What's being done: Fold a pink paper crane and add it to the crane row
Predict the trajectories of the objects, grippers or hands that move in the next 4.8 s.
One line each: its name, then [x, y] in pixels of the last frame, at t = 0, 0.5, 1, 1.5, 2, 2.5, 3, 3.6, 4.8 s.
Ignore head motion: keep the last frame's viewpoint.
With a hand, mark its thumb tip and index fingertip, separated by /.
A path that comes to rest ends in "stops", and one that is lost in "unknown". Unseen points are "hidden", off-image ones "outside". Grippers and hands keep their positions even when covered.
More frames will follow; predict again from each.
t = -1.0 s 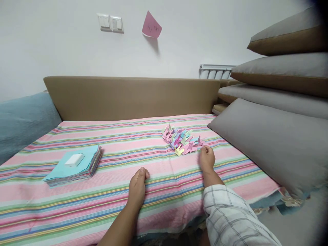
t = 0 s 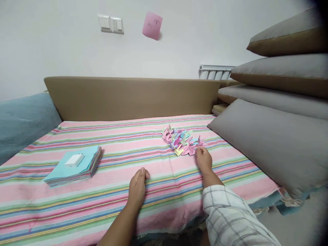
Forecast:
left hand: [144, 168]/[148, 179] [143, 168]/[148, 179] [144, 168]/[148, 179] [144, 168]/[148, 179] [169, 162]/[167, 160] [180, 155]/[173, 152] [180, 159]/[174, 154] [181, 158]/[174, 154] [170, 174]/[164, 168]

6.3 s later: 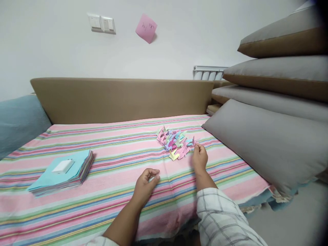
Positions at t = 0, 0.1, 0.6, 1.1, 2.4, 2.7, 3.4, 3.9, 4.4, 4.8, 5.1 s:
light blue paper sheet: [61, 170] [61, 170] [61, 170] [65, 174] [69, 154] [77, 177] [122, 172] [140, 192] [140, 201] [139, 193] [138, 190]
left hand: [159, 177]/[156, 175] [158, 176]/[155, 175] [98, 169]/[100, 167] [74, 182]/[66, 178] [43, 167]/[55, 162] [58, 173]/[65, 174] [110, 175]/[115, 165] [129, 206]/[137, 192] [119, 214]/[120, 207] [122, 206]/[117, 211] [121, 199]/[116, 206]
right hand: [197, 146]/[194, 143] [195, 145]/[192, 142] [147, 186]/[143, 188] [143, 188]/[141, 189] [143, 188]/[141, 189] [143, 188]/[141, 190] [145, 186]/[146, 174] [155, 186]/[150, 187] [160, 197]/[154, 193] [156, 195]/[156, 195] [155, 185]/[158, 190]

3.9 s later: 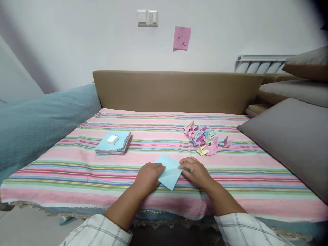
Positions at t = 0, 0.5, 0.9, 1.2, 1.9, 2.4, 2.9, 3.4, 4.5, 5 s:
light blue paper sheet: [169, 171] [168, 178] [168, 171] stops
left hand: [160, 179]/[166, 170] [152, 182]/[152, 177] [155, 177]/[149, 179] [153, 172]/[149, 176] [179, 202]/[175, 174] [176, 199]/[175, 174] [175, 199]/[175, 174] [171, 202]/[173, 175] [147, 186]/[148, 179] [149, 175]/[146, 175]
right hand: [183, 170]/[179, 169] [186, 180]/[181, 175] [184, 177]/[183, 177] [183, 169]/[185, 174] [182, 169]/[188, 174] [165, 196]/[164, 171] [165, 196]/[165, 169] [173, 195]/[172, 173] [184, 182]/[183, 177] [188, 177]/[188, 176]

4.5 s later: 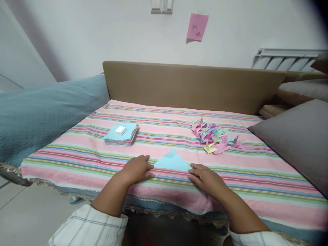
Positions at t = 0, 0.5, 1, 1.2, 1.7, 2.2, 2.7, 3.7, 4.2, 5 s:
light blue paper sheet: [172, 163] [173, 162] [173, 163] [173, 162] [173, 171] [177, 167] [179, 167] [176, 166] [175, 164] [174, 159]
left hand: [152, 177]/[154, 170] [155, 167]/[152, 166] [157, 168]/[159, 163] [154, 168]/[159, 167] [154, 169]/[160, 169] [164, 171]/[169, 163] [167, 184]/[174, 164] [162, 175]/[173, 168] [160, 171]/[163, 166] [163, 162]/[159, 159]
right hand: [189, 176]/[188, 172] [193, 172]/[194, 171] [193, 172]/[192, 170] [195, 173]/[189, 171] [194, 171]/[186, 171] [192, 166]/[192, 164] [192, 165]/[193, 164] [191, 171]/[181, 163] [190, 171]/[184, 167] [186, 161]/[192, 167]

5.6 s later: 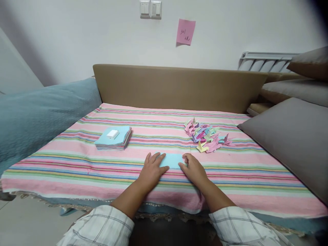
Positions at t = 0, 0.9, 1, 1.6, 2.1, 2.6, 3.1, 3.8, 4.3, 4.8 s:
light blue paper sheet: [170, 161] [170, 161] [170, 161] [169, 160] [168, 161] [169, 160] [170, 161] [168, 169] [170, 169] [168, 166]
left hand: [164, 171]/[169, 169] [163, 171]/[169, 169] [163, 170]/[169, 169] [153, 170]/[158, 168] [151, 167]/[154, 163] [155, 163]/[154, 162] [153, 165]/[154, 165] [146, 167]/[153, 167] [166, 195]/[165, 181] [153, 171]/[154, 174]
right hand: [181, 163]/[182, 158] [186, 170]/[176, 169] [188, 170]/[178, 169] [190, 169]/[181, 169] [189, 169]/[181, 169] [189, 169]/[181, 169] [184, 166]/[184, 153] [183, 176]/[177, 176] [188, 175]/[178, 175] [180, 182]/[174, 176]

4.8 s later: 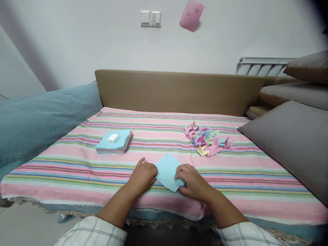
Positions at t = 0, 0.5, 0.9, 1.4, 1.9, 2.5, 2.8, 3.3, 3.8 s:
light blue paper sheet: [169, 171] [169, 170] [169, 166] [170, 165] stops
left hand: [154, 176]/[155, 178] [153, 176]/[155, 176] [154, 175]/[150, 174] [155, 169]/[148, 173] [154, 168]/[148, 172] [156, 169]/[162, 165] [171, 193]/[173, 173] [171, 197]/[174, 173] [171, 196]/[172, 171]
right hand: [182, 187]/[175, 181] [188, 182]/[179, 173] [189, 178]/[184, 173] [185, 169]/[187, 174] [185, 168]/[189, 173] [185, 169]/[186, 166] [184, 172]/[179, 166] [177, 176]/[172, 173] [179, 175]/[174, 174]

